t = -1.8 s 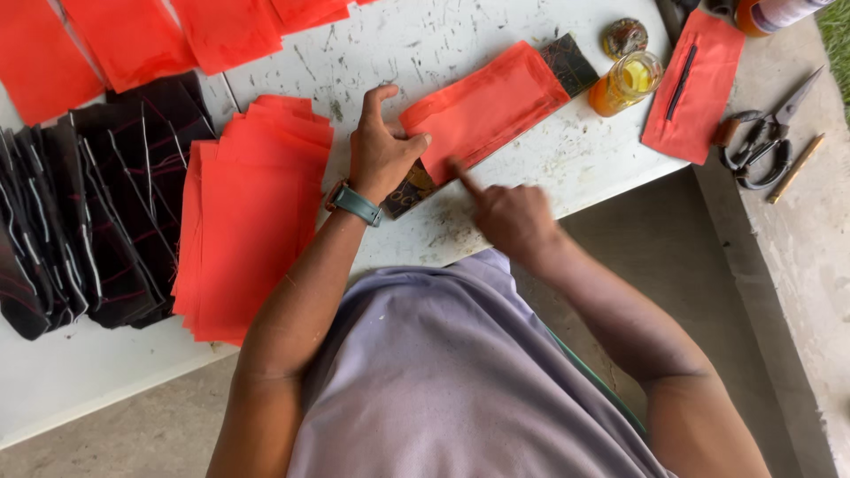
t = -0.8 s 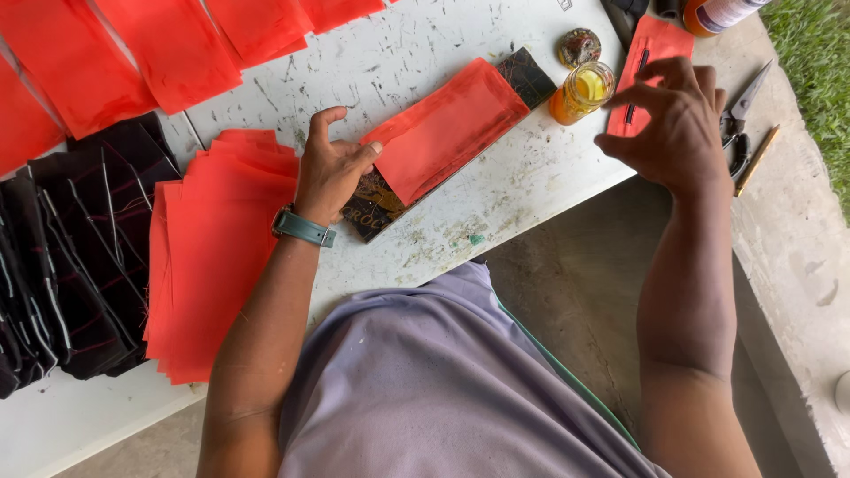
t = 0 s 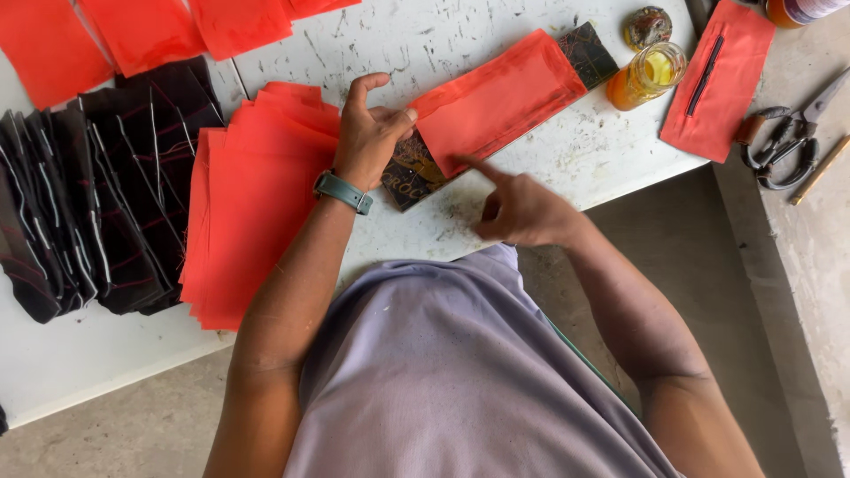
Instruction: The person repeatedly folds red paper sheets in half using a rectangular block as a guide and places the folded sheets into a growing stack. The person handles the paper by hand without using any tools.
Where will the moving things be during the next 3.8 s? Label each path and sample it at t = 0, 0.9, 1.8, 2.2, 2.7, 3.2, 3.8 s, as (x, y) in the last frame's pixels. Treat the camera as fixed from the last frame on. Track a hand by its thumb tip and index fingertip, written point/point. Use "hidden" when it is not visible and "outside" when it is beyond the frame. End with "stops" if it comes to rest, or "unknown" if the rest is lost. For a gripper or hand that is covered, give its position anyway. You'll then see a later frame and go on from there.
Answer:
right hand: (475, 236)/(454, 165) (504, 167)/(491, 120) (455, 191)/(434, 114) (461, 185)/(424, 123) (490, 173)/(447, 143) (630, 117)/(651, 75) (560, 215)/(542, 128)

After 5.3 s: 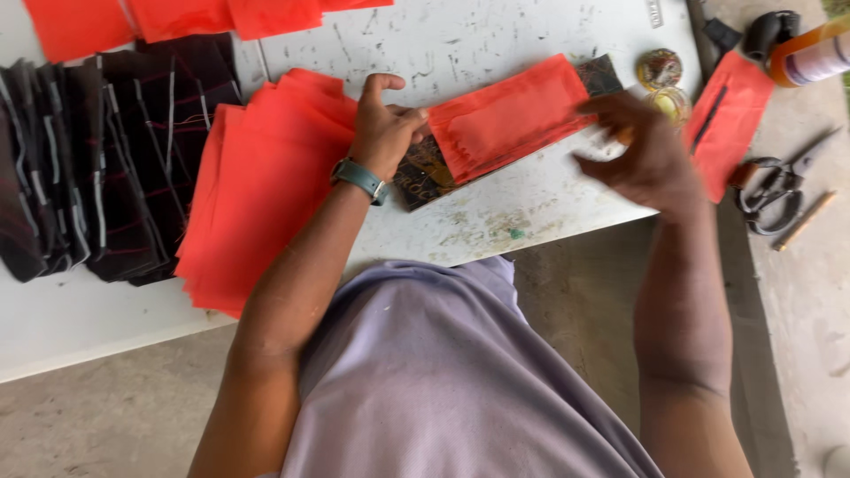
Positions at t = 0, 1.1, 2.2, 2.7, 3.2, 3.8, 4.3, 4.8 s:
red rectangular sheet: (510, 117) (512, 110) (531, 124) (519, 137) (511, 126) (480, 78) (47, 0) outside
dark patterned rectangular block: (507, 133) (507, 133) (507, 133) (507, 133) (507, 133) (513, 115) (503, 110) (503, 102)
left hand: (423, 111)/(401, 86) (421, 111)/(398, 86) (484, 81)/(449, 41) (578, 106)/(582, 21) (576, 67)/(602, 21) (479, 31)/outside outside unknown
right hand: (569, 159)/(574, 109) (486, 149)/(450, 127) (567, 202)/(582, 140) (557, 184)/(608, 118) (564, 162)/(646, 104) (570, 121)/(622, 38) (497, 113)/(545, 16) (472, 123)/(504, 27)

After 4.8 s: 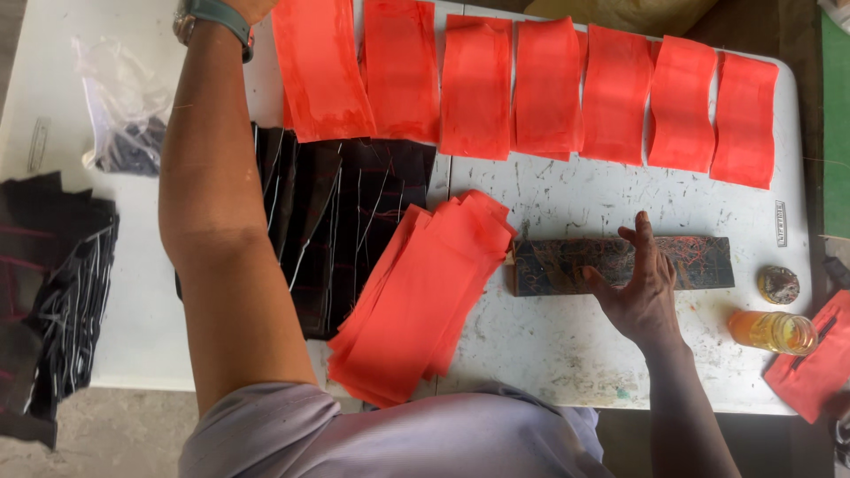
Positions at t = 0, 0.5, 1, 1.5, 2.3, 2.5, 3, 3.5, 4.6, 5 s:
red rectangular sheet: (345, 96) (322, 62) (534, 209) stops
red rectangular sheet: (420, 299) (420, 299) (420, 299) (434, 356) (722, 380) (759, 362) (668, 260) (687, 264) (639, 308) (650, 316)
dark patterned rectangular block: (622, 266) (621, 273) (610, 269) (636, 293) (639, 323) stops
right hand: (589, 274)/(648, 215) (567, 273)/(612, 211) (550, 275)/(594, 218) (596, 285)/(633, 229) (745, 400)/outside outside (724, 292)/(785, 255) (761, 302)/(826, 261) (751, 343)/(818, 309) (747, 375)/(782, 346)

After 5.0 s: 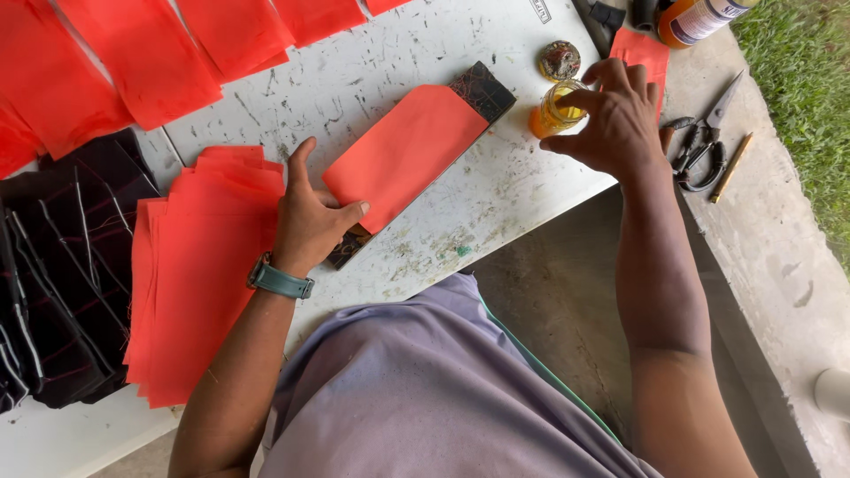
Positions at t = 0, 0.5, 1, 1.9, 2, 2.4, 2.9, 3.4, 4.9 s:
red rectangular sheet: (404, 157) (404, 156) (403, 154) (402, 156) (403, 158) (404, 156) (398, 164) (404, 151) (423, 170)
left hand: (363, 205)/(306, 140) (359, 203)/(317, 148) (355, 209)/(316, 150) (358, 210)/(322, 152) (358, 210)/(322, 153) (358, 210)/(323, 152) (352, 208)/(316, 154) (352, 198)/(316, 151) (434, 117)/(439, 112)
right hand: (547, 151)/(560, 107) (578, 180)/(586, 115) (479, 222)/(470, 136) (487, 187)/(472, 125) (482, 193)/(470, 129) (446, 233)/(422, 162) (528, 154)/(527, 127) (569, 127)/(570, 111) (502, 154)/(508, 89)

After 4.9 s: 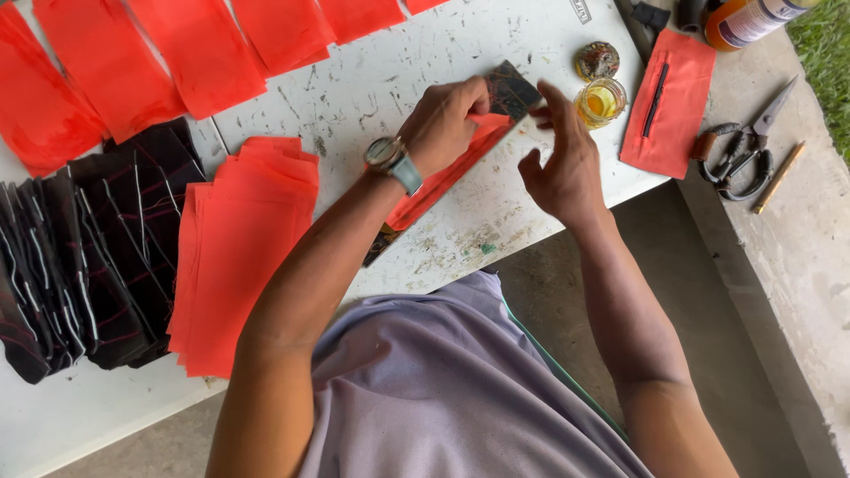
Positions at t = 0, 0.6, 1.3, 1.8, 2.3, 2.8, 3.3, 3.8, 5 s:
red rectangular sheet: (452, 170) (517, 193) (431, 127) (384, 132) (378, 130) (385, 136) (380, 133) (377, 134) (377, 163)
dark patterned rectangular block: (445, 167) (445, 167) (445, 167) (445, 167) (445, 167) (445, 167) (445, 167) (445, 167) (409, 185)
left hand: (465, 117)/(470, 112) (502, 195)/(499, 179) (399, 76)/(396, 72) (323, 90)/(318, 94) (320, 90)/(306, 89) (332, 91)/(300, 80) (311, 73)/(291, 56) (313, 86)/(327, 78) (349, 138)/(360, 126)
right hand: (532, 157)/(542, 91) (522, 137)/(546, 78) (593, 155)/(605, 109) (543, 212)/(546, 132) (441, 265)/(426, 185) (437, 253)/(416, 178) (464, 230)/(431, 184) (443, 240)/(416, 178) (482, 173)/(466, 110)

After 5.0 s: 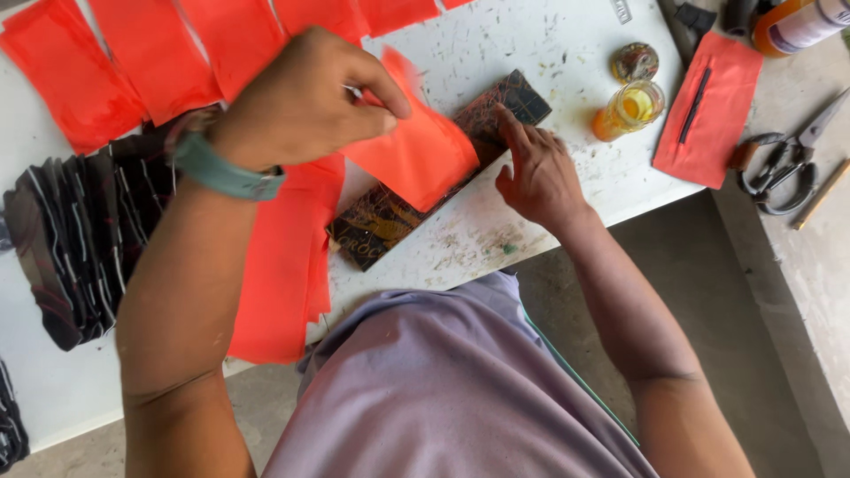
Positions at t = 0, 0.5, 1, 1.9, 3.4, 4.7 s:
red rectangular sheet: (416, 143) (507, 76) (591, 13) (446, 143) stops
right hand: (515, 161)/(505, 95) (622, 121)/(651, 69) (641, 146)/(655, 106) (516, 218)/(511, 130) (479, 257)/(461, 173) (544, 178)/(514, 131)

